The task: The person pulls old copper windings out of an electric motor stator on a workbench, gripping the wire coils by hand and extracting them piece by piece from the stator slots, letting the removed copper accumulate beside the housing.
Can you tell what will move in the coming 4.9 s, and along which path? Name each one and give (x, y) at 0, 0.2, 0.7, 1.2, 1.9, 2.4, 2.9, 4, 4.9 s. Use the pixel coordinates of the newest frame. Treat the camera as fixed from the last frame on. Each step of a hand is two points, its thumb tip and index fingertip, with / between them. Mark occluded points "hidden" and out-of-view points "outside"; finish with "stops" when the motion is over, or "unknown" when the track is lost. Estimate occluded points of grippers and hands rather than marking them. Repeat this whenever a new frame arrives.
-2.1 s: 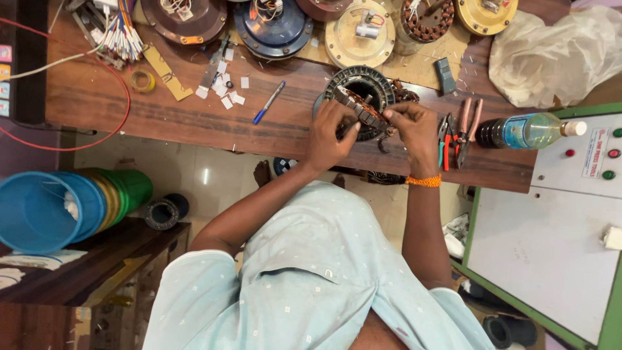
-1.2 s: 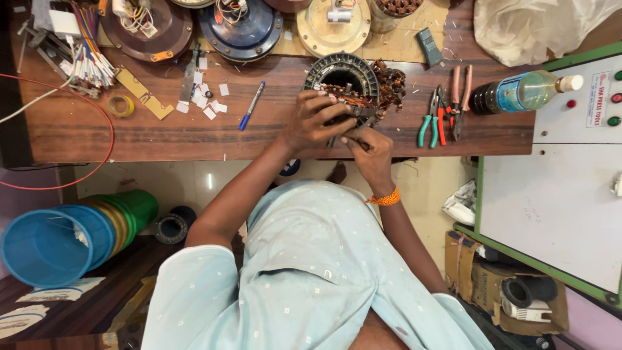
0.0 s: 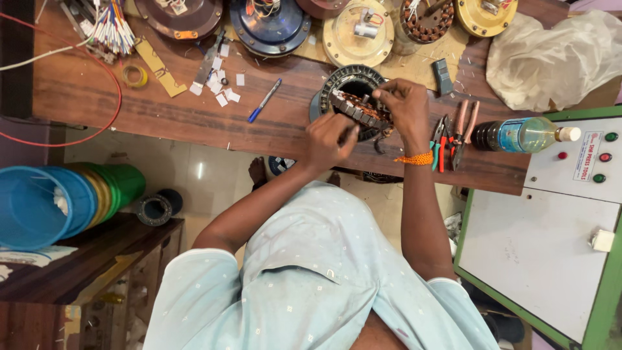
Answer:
motor stator with copper windings: (361, 111) (360, 114) (359, 114) (355, 112) (355, 108) (353, 115) (352, 113) (351, 118) (345, 110)
left hand: (357, 127)/(351, 126) (361, 133)/(377, 118) (357, 128)/(376, 107) (348, 134)/(351, 130) (353, 126)/(354, 117) (351, 130)/(367, 105) (350, 132)/(348, 131) (351, 131)/(369, 110) (344, 129)/(339, 131)
right hand: (374, 94)/(377, 92) (389, 109)/(390, 105) (363, 142)/(366, 138) (362, 150)/(363, 146) (372, 100)/(373, 98) (362, 135)/(367, 132) (365, 149)/(369, 145) (366, 138)/(369, 134) (362, 119)/(366, 115)

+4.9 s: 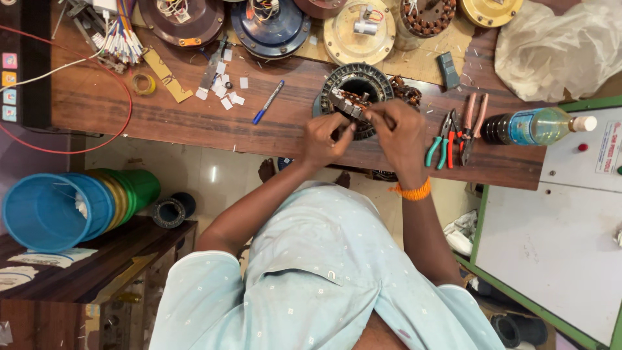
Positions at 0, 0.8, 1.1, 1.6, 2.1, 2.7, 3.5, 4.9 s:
motor stator with copper windings: (352, 106) (362, 116) (362, 115) (354, 109) (365, 112) (363, 112) (359, 104) (361, 110)
left hand: (352, 126)/(347, 128) (359, 133)/(374, 104) (353, 137)/(366, 136) (354, 129)/(347, 131) (366, 129)/(380, 108) (359, 128)/(373, 112) (345, 137)/(353, 126) (357, 126)/(371, 124)
right hand: (370, 115)/(374, 110) (372, 139)/(376, 137) (365, 138)/(368, 137) (373, 126)/(376, 123) (389, 105)/(389, 102) (361, 138)/(362, 136) (361, 148)/(363, 143) (362, 132)/(367, 131)

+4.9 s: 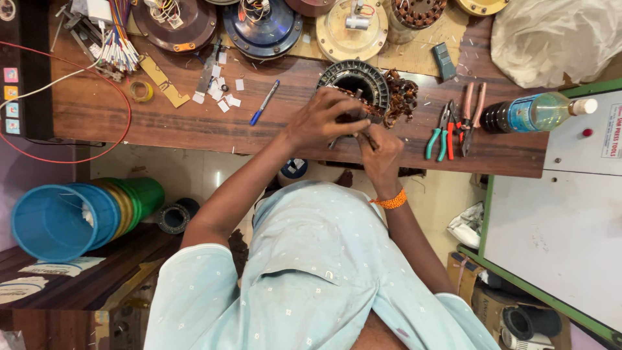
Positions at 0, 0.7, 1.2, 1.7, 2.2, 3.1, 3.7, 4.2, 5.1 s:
left hand: (352, 126)/(365, 123) (349, 124)/(343, 125) (357, 125)/(372, 92) (350, 139)/(358, 133) (348, 126)/(342, 127) (349, 127)/(371, 110) (345, 126)/(341, 125) (358, 127)/(358, 116) (345, 139)/(351, 128)
right hand: (358, 132)/(362, 130) (364, 98)/(369, 95) (386, 121)/(386, 117) (356, 139)/(359, 135) (361, 109)/(364, 105) (356, 137)/(360, 134) (368, 128)/(371, 125) (379, 97)/(380, 94) (362, 146)/(364, 142)

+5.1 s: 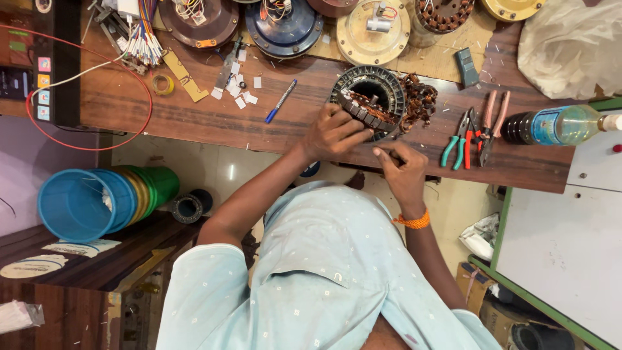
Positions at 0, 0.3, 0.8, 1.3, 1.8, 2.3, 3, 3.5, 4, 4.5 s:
motor stator with copper windings: (366, 113) (360, 109) (372, 110) (373, 116) (370, 114) (361, 107) (371, 119) (392, 119) (402, 117) (392, 113)
left hand: (360, 143)/(366, 132) (358, 129)/(353, 131) (371, 132)/(371, 121) (369, 128)/(382, 106) (370, 142)/(381, 137) (362, 133)/(356, 132) (378, 137)/(395, 101) (396, 136)/(418, 122) (412, 127)/(442, 103) (413, 122)/(438, 75)
right hand: (376, 150)/(379, 147) (376, 123)/(379, 119) (395, 107)/(396, 106) (378, 139)/(383, 136) (377, 151)/(380, 148) (376, 123)/(380, 119) (404, 121)/(405, 119) (405, 138)/(408, 137) (419, 137)/(421, 132) (419, 125)/(424, 123)

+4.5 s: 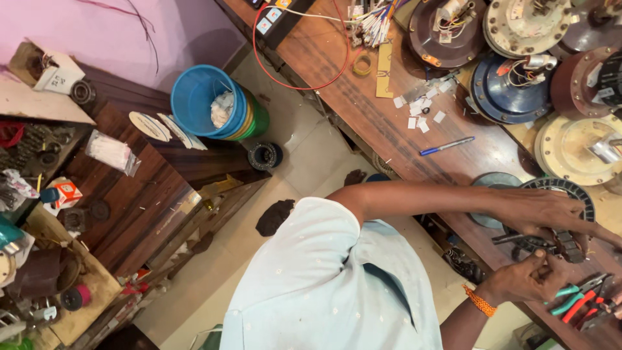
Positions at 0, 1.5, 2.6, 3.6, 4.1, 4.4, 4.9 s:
motor stator with copper windings: (564, 239) (528, 218) (526, 210) (523, 209) (523, 201) (523, 204) (522, 213)
left hand: (573, 258)/outside (490, 237)/(493, 236) (507, 220)/(553, 214) (486, 236)/(511, 228) (499, 210)/(497, 205) (512, 219)/(520, 216) (505, 218)/(549, 217)
right hand: (541, 249)/(547, 251) (480, 249)/(487, 258) (545, 225)/(544, 224) (493, 230)/(498, 228) (544, 217)/(548, 215) (549, 205)/(555, 204) (516, 230)/(524, 233)

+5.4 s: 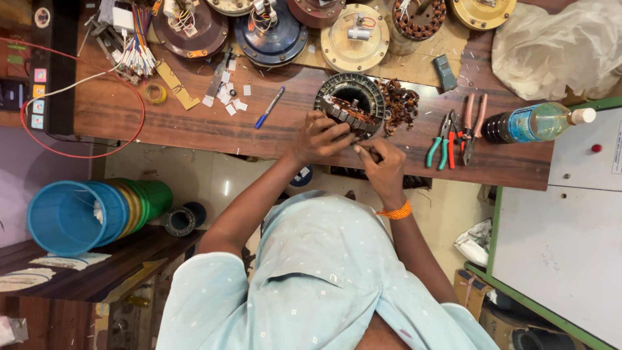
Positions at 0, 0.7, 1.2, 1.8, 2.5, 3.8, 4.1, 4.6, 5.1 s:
left hand: (350, 143)/(354, 136) (338, 124)/(331, 125) (351, 132)/(362, 85) (343, 143)/(349, 136) (352, 127)/(348, 125) (352, 154)/(354, 142) (349, 130)/(344, 127) (353, 125)/(347, 124) (353, 132)/(362, 91)
right hand: (357, 147)/(361, 144) (367, 100)/(371, 100) (364, 136)/(369, 133) (358, 154)/(361, 148) (374, 102)/(375, 99) (354, 153)/(355, 149) (363, 126)/(365, 121) (370, 97)/(372, 96) (361, 134)/(367, 132)

